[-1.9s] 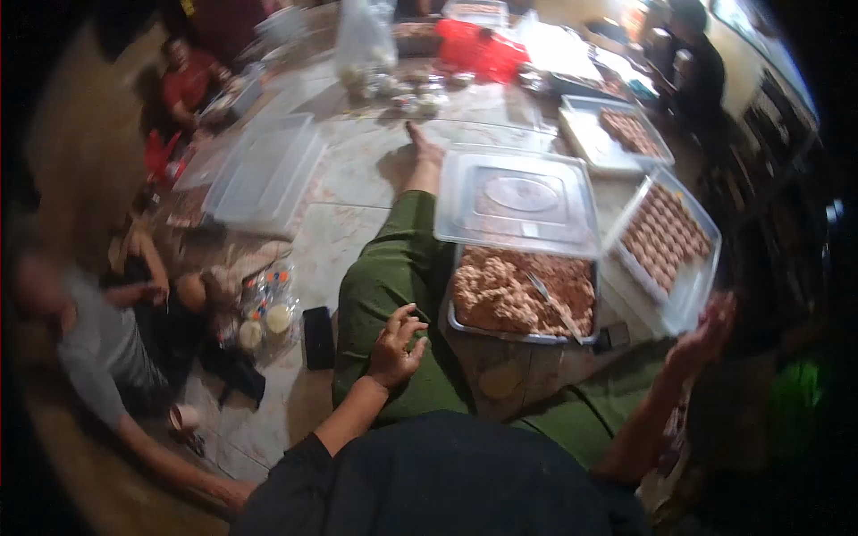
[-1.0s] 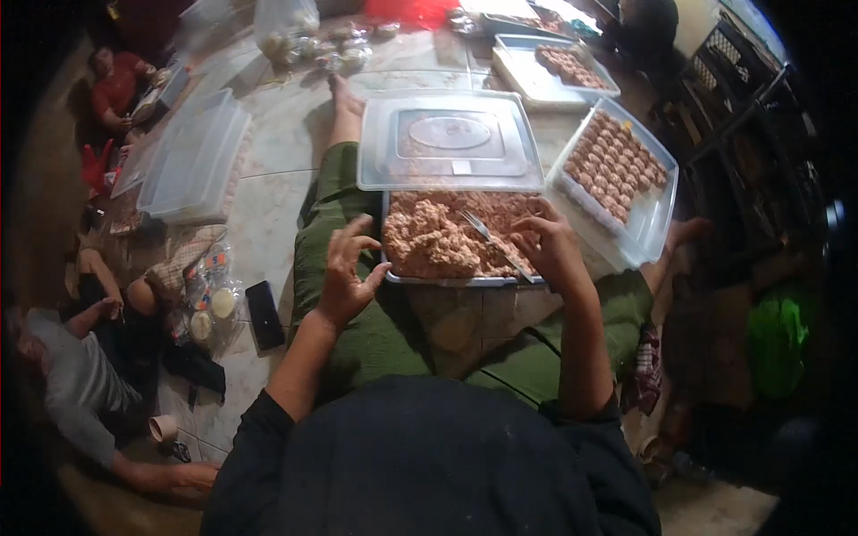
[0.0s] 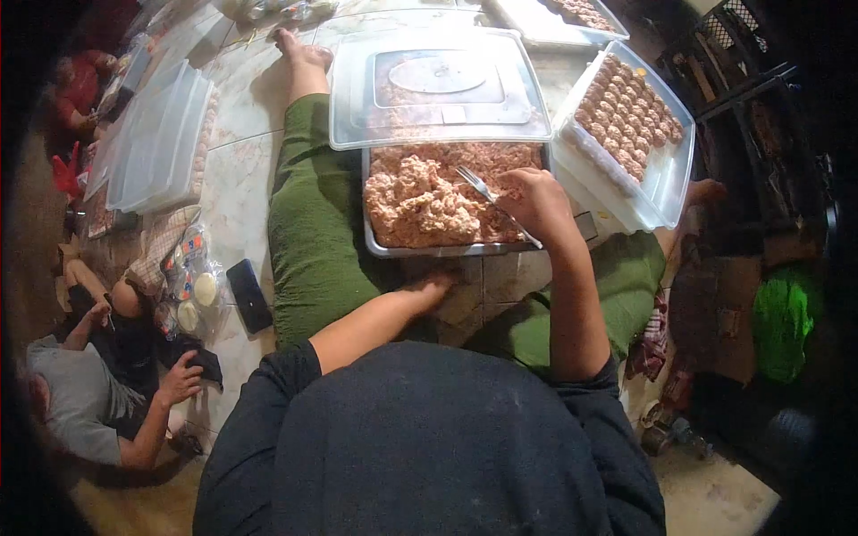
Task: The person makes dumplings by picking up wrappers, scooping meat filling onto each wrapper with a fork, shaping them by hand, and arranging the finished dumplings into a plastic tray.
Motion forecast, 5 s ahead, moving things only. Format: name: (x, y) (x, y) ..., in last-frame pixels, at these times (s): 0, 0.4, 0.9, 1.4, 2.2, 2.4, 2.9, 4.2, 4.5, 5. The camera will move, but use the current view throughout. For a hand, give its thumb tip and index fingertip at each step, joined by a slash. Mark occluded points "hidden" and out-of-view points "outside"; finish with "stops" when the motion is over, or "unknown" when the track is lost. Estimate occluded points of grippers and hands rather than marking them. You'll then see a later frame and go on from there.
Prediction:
metal fork: (495, 201) (491, 196) (498, 162) (526, 198) (506, 210) (499, 208) (463, 198) (445, 213) (427, 233) (435, 214)
dumpling wrapper with meat filling: hidden hidden hidden (413, 265) (406, 239) (403, 232) (407, 217) (396, 238) stops
left hand: (454, 281)/(459, 272) (450, 295)/(463, 278) (456, 287)/(467, 280) (402, 263)/(400, 233) (397, 222)/(413, 200) (394, 220)/(406, 197) (367, 189)/(405, 174) (346, 201)/(408, 188) (340, 199)/(404, 186) (353, 204)/(399, 187)
right hand: (505, 198)/(506, 178) (503, 209)/(503, 197) (500, 169)/(508, 169) (533, 210)/(534, 208) (504, 211)/(511, 215) (498, 209)/(501, 214) (471, 197)/(470, 189) (457, 221)/(458, 211) (437, 247)/(438, 236) (454, 227)/(454, 216)

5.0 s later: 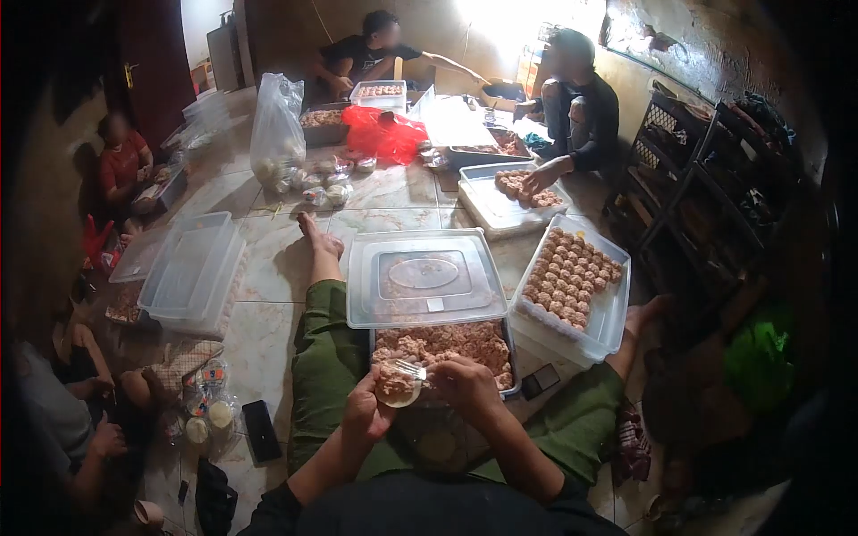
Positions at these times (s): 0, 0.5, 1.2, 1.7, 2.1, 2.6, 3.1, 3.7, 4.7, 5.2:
metal fork: (424, 373) (426, 375) (467, 345) (418, 378) (419, 385) (412, 391) (418, 390) (433, 395) (456, 387) (453, 366)
dumpling wrapper with meat filling: (395, 383) (372, 379) (379, 387) (402, 388) (387, 386) (398, 398) (409, 407) (391, 391) (422, 427) (412, 385)
left hand: (371, 362)/(400, 354) (350, 361)/(369, 351) (355, 365)/(379, 359) (374, 365)/(405, 358) (366, 367)/(392, 357) (377, 376)/(407, 369) (408, 397)/(417, 373) (357, 371)/(403, 369) (390, 387)/(437, 393) (421, 420)/(426, 375)
right hand: (436, 378)/(435, 371) (434, 377)/(431, 366) (464, 341)/(465, 343) (424, 387)/(428, 381) (430, 390)/(432, 383) (423, 392)/(426, 385) (435, 389)/(433, 382) (445, 398)/(445, 392) (443, 407)/(437, 412) (441, 374)/(427, 378)

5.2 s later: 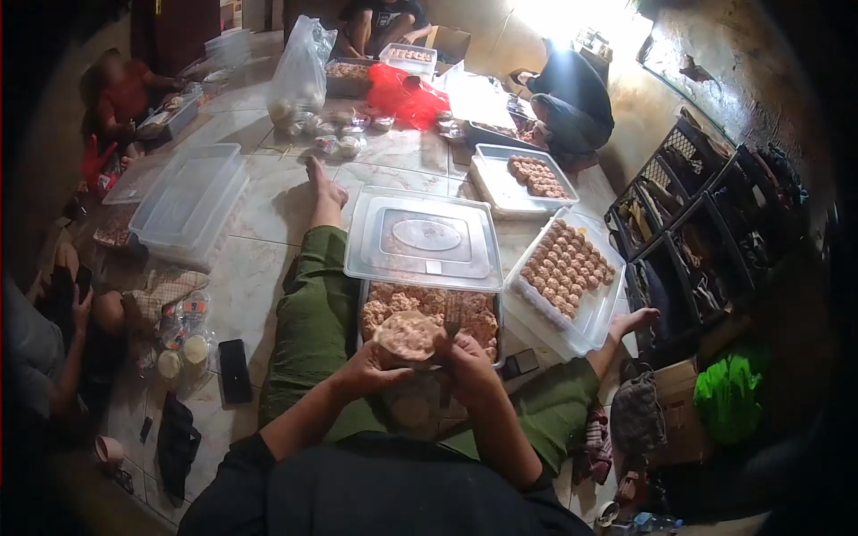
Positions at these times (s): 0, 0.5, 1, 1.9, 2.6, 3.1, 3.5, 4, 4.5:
metal fork: (452, 326) (443, 340) (421, 345) (394, 349) (417, 344) (399, 355) (417, 352) (409, 354) (415, 369)
dumpling wrapper with meat filling: (408, 339) (391, 351) (396, 364) (379, 346) (392, 351) (388, 343) (395, 350) (390, 346) (396, 371)
left hand: (411, 376)/(421, 332) (418, 376)/(385, 291) (423, 380)/(418, 319) (413, 351)/(365, 301) (421, 365)/(393, 295) (427, 361)/(381, 290) (427, 365)/(383, 281) (422, 361)/(366, 288) (416, 377)/(406, 363)
right hand: (439, 332)/(423, 334) (443, 352)/(420, 349) (412, 366)/(405, 347) (398, 368)/(390, 363) (424, 364)/(417, 347) (404, 370)/(398, 367) (425, 356)/(415, 342) (414, 365)/(413, 360) (426, 378)/(425, 360)

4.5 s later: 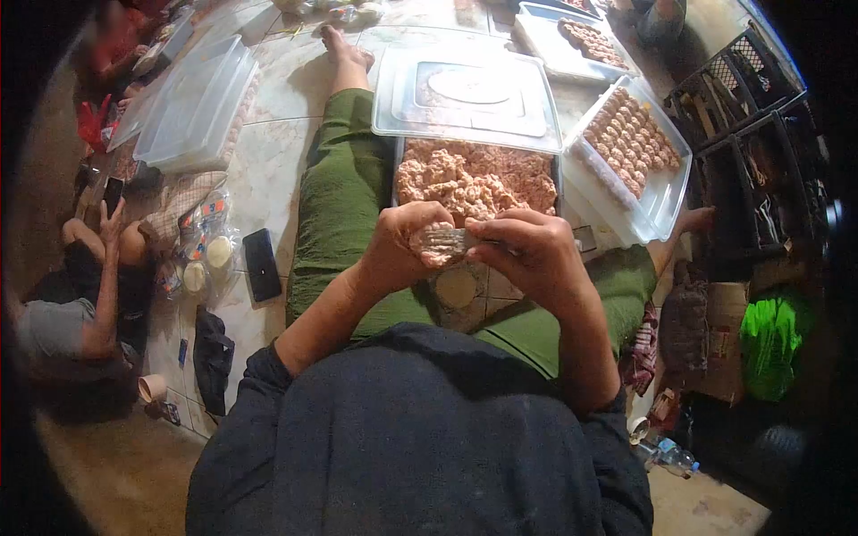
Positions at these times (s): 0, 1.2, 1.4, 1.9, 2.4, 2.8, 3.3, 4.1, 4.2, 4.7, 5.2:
metal fork: (463, 240) (460, 238) (469, 228) (510, 220) (475, 235) (481, 228) (474, 237) (471, 241) (480, 234) (460, 253) (503, 219)
dumpling wrapper with meat filling: (437, 244) (440, 232) (441, 231) (422, 225) (426, 228) (429, 229) (436, 221) (432, 230) (440, 224) (436, 236) (429, 229)
left hand: (463, 251)/(449, 232) (462, 230)/(429, 158) (466, 232)/(458, 209) (457, 235)/(444, 185) (452, 241)/(446, 219) (456, 237)/(440, 216) (449, 227)/(415, 157) (460, 237)/(442, 185) (465, 244)/(417, 158) (462, 253)/(458, 228) (462, 248)/(454, 207)
right hand: (477, 253)/(476, 228) (477, 246)/(477, 228) (482, 234)/(484, 217) (518, 226)/(513, 211) (473, 247)/(477, 222) (483, 232)/(487, 209) (486, 252)/(472, 242) (489, 246)/(484, 231) (498, 238)/(495, 223) (482, 255)/(475, 236) (513, 222)/(512, 206)

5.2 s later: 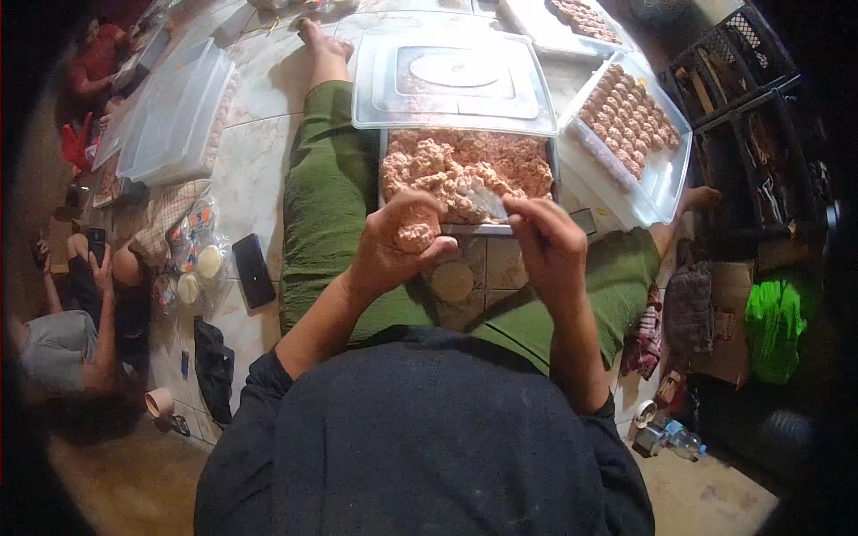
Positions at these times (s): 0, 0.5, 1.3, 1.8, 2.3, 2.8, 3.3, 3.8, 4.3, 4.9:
metal fork: (497, 209) (502, 185) (502, 185) (502, 185) (502, 185) (502, 185) (502, 185) (502, 185) (502, 185) (495, 173)
dumpling wrapper with meat filling: (416, 232) (480, 238) (668, 148) (655, 154) (653, 156) (654, 154) (651, 153) (653, 154) (620, 171) (428, 227)
left hand: (453, 250)/(442, 206) (489, 308)/(462, 172) (483, 292)/(509, 269) (484, 292)/(509, 264) (475, 290)/(497, 264) (476, 286)/(496, 260) (462, 284)/(474, 260) (477, 283)/(489, 260) (482, 272)/(510, 215) (463, 240)/(460, 220)
right hand: (507, 219)/(505, 202) (470, 252)/(484, 183) (656, 157)/(668, 144) (646, 158)/(672, 149) (654, 165)/(676, 159) (646, 160)/(671, 153) (641, 158)/(653, 160) (644, 156)/(667, 151) (620, 188)/(627, 152) (503, 185)/(505, 169)

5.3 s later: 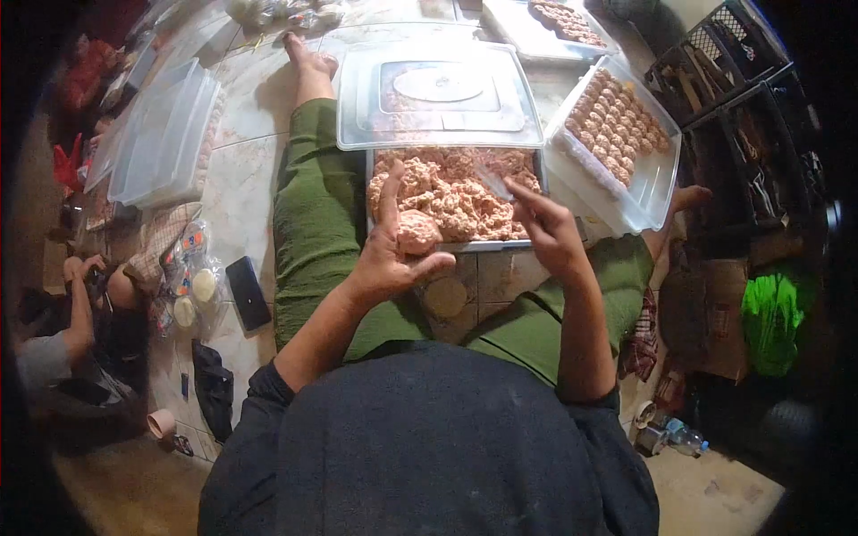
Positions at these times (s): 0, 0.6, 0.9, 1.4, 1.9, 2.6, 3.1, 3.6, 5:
metal fork: (504, 192) (447, 258) (451, 252) (460, 250) (472, 251) (515, 196) (527, 229) (457, 269) (467, 259)
dumpling wrapper with meat filling: (417, 232) (417, 254) (409, 252) (420, 250) (419, 249) (418, 231) (422, 253) (420, 265) (433, 253)
left hand: (446, 254)/(402, 174) (453, 274)/(444, 248) (445, 267)/(432, 221) (448, 260)/(446, 217) (448, 260)/(437, 235) (450, 261)/(388, 166) (456, 271)/(442, 249) (451, 269)/(436, 248) (451, 266)/(396, 174)
right hand: (514, 215)/(506, 188) (474, 269)/(458, 251) (480, 260)/(465, 244) (474, 274)/(467, 251) (492, 265)/(486, 248) (527, 215)/(520, 198) (541, 242)/(534, 227) (483, 283)/(474, 265) (487, 288)/(479, 267)

